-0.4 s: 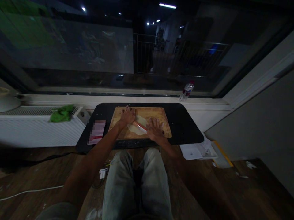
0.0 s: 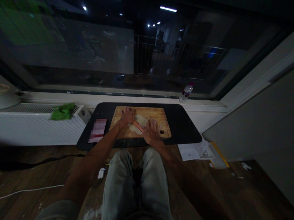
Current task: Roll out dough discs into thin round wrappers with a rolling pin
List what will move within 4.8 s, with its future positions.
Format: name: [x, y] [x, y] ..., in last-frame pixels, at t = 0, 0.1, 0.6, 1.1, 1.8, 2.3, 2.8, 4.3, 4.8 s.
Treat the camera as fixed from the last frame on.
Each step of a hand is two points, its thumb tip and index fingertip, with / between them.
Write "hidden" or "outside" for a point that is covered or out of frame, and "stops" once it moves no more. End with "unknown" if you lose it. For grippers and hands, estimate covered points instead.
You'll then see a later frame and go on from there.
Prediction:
left hand: [133, 115]/[134, 111] [132, 116]/[134, 111] [129, 116]/[131, 110] [128, 117]/[130, 114] [128, 118]/[130, 110] [128, 122]/[128, 114] [126, 125]/[125, 119] [128, 118]/[128, 113] [127, 121]/[127, 115]
right hand: [144, 127]/[147, 119] [143, 127]/[146, 120] [135, 133]/[138, 124] [142, 121]/[144, 115] [143, 117]/[145, 112] [145, 122]/[146, 116] [145, 124]/[146, 118] [143, 115]/[145, 109] [144, 120]/[145, 113]

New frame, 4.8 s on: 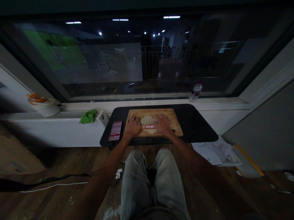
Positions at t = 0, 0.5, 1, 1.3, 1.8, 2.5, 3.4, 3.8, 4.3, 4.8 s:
right hand: [154, 121]/[155, 114] [155, 124]/[157, 119] [155, 125]/[156, 119] [154, 122]/[155, 117] [152, 116]/[154, 113] [152, 116]/[154, 113] [152, 131]/[150, 131] [152, 131]/[150, 128] [153, 129]/[148, 126] [151, 129]/[147, 127]

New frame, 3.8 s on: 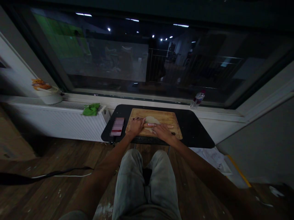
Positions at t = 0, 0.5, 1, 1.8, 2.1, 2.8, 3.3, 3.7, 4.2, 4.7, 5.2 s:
left hand: [145, 120]/[144, 121] [145, 119]/[144, 121] [145, 119]/[144, 121] [145, 119]/[144, 121] [144, 120]/[144, 121] [146, 121]/[147, 117] [145, 122]/[146, 118] [144, 124]/[146, 119] [144, 124]/[146, 119] [146, 117]/[147, 115] [146, 115]/[147, 113]
right hand: [152, 131]/[151, 128] [154, 129]/[149, 126] [152, 129]/[148, 127] [154, 135]/[151, 131] [156, 128]/[154, 123] [159, 123]/[159, 116] [160, 125]/[160, 119] [159, 127]/[159, 124] [160, 127]/[160, 123] [160, 120]/[160, 116] unknown

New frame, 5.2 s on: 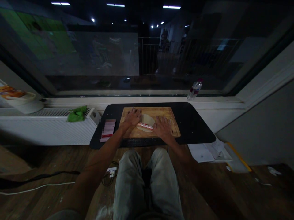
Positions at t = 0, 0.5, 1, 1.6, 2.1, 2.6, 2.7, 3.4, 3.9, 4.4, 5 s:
wooden rolling pin with red label: [146, 126] [145, 128] [143, 129] [145, 126] [146, 124] [145, 126] [143, 127] [141, 129] [143, 126] [145, 123] [144, 126]
left hand: [140, 113]/[141, 111] [140, 113]/[140, 111] [139, 114]/[139, 111] [139, 112]/[140, 111] [139, 110]/[139, 111] [142, 112]/[141, 110] [141, 112]/[140, 111] [133, 120]/[132, 115] [132, 115]/[131, 113] [132, 113]/[131, 113] [134, 122]/[131, 115]

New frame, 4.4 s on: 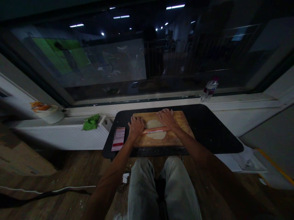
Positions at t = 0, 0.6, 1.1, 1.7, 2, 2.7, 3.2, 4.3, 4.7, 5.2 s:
left hand: [141, 119]/[140, 118] [143, 128]/[140, 121] [144, 130]/[142, 122] unknown
right hand: [157, 113]/[158, 115] [156, 120]/[157, 115] [159, 125]/[159, 119] [161, 127]/[162, 122] [163, 123]/[164, 116] [164, 122]/[164, 118] [161, 129]/[163, 122] [159, 130]/[161, 124] [164, 124]/[164, 120] [161, 127]/[163, 121]

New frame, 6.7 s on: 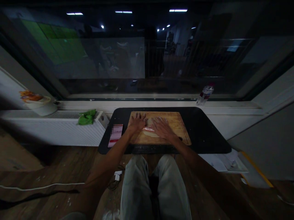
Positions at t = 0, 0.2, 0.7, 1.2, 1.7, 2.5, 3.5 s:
wooden rolling pin with red label: [149, 129] [150, 130] [149, 134] [154, 138] [152, 132] [153, 129] [153, 132]
left hand: [145, 118]/[145, 114] [144, 124]/[145, 118] [144, 129]/[144, 122] [146, 131]/[147, 124] [144, 124]/[144, 118] [144, 118]/[143, 117] [145, 124]/[145, 120]
right hand: [151, 124]/[151, 119] [151, 123]/[151, 117] [153, 130]/[153, 123] [163, 133]/[163, 128] [163, 124]/[163, 123] [161, 118]/[163, 118] [163, 126]/[165, 122]

